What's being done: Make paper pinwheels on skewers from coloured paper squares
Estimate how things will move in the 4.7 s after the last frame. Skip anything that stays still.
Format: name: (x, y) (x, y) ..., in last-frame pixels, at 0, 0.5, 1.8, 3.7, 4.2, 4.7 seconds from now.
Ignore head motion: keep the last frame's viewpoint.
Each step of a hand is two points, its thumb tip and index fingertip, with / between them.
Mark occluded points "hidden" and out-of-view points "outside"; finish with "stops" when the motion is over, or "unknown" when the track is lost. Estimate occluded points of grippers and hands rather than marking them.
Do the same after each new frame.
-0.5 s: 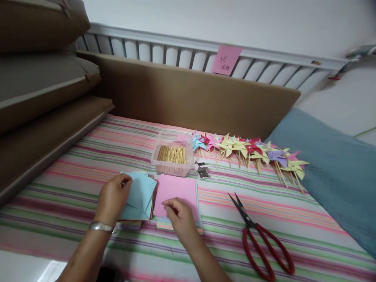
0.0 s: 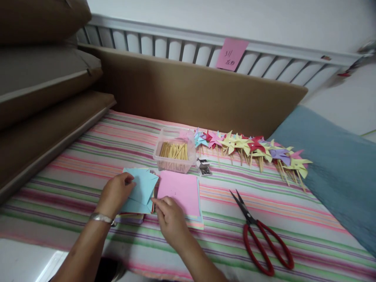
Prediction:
light blue paper square: (140, 188) (140, 189) (173, 191) (148, 177) (152, 174) (155, 160)
red-handled scissors: (252, 222) (252, 222) (252, 222) hidden (250, 243) (190, 209)
left hand: (133, 183)/(134, 180) (146, 194)/(142, 188) (178, 205)/(185, 204) (143, 180)/(144, 177) (149, 177)/(150, 173) (155, 162)/(154, 158)
right hand: (158, 208)/(151, 198) (159, 210)/(150, 195) (183, 193)/(180, 193) unknown

